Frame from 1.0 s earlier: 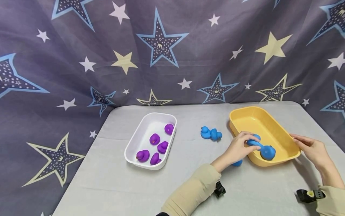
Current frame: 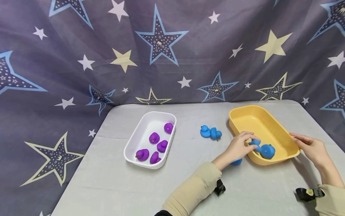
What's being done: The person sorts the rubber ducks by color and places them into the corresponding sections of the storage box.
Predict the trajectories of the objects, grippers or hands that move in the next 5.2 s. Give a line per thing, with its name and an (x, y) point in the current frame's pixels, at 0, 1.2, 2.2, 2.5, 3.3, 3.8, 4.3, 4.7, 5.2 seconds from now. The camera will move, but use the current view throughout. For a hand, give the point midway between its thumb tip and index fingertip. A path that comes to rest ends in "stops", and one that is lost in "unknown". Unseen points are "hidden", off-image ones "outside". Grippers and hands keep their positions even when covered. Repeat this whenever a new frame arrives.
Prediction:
blue rubber duck: (237, 161) (237, 161) (234, 158) (234, 158) (234, 158) (235, 158) (235, 157) (235, 153) (235, 147)
left hand: (254, 143) (236, 147) (232, 153) (232, 153) (232, 155) (231, 156) (232, 154) (232, 150) (233, 145)

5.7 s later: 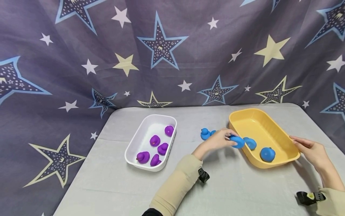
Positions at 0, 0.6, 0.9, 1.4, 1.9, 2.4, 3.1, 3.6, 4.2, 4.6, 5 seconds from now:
blue rubber duck: (237, 142) (240, 134) (242, 132) (245, 130) (244, 128) (239, 124) stops
left hand: (233, 140) (237, 132) (239, 130) (241, 128) (241, 126) (236, 125) (221, 124) (210, 123) (202, 128) (205, 129) (205, 130)

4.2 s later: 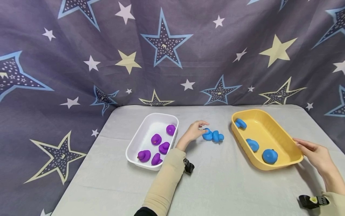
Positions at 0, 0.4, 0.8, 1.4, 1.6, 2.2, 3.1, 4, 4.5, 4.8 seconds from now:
blue rubber duck: (208, 134) (208, 134) (208, 134) (208, 134) (208, 133) (210, 127) (222, 126) (235, 125) (243, 127) (246, 128)
left hand: (205, 128) (207, 129) (207, 130) (205, 129) (205, 128) (207, 124) (218, 121) (232, 121) (239, 123) (243, 124)

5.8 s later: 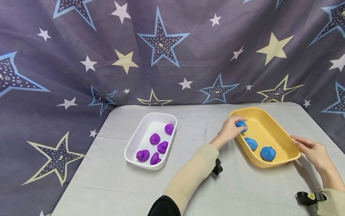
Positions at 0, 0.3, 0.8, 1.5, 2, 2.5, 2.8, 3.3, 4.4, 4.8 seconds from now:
left hand: (242, 123) (237, 124) (231, 125) (223, 129) stops

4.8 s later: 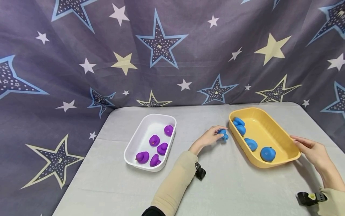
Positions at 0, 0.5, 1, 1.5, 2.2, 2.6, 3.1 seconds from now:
blue rubber duck: (223, 134) (224, 134) (228, 134) (237, 135) (247, 139) (254, 143) (258, 147)
left hand: (221, 131) (222, 130) (226, 131) (234, 132) (246, 138) (252, 141) (256, 147)

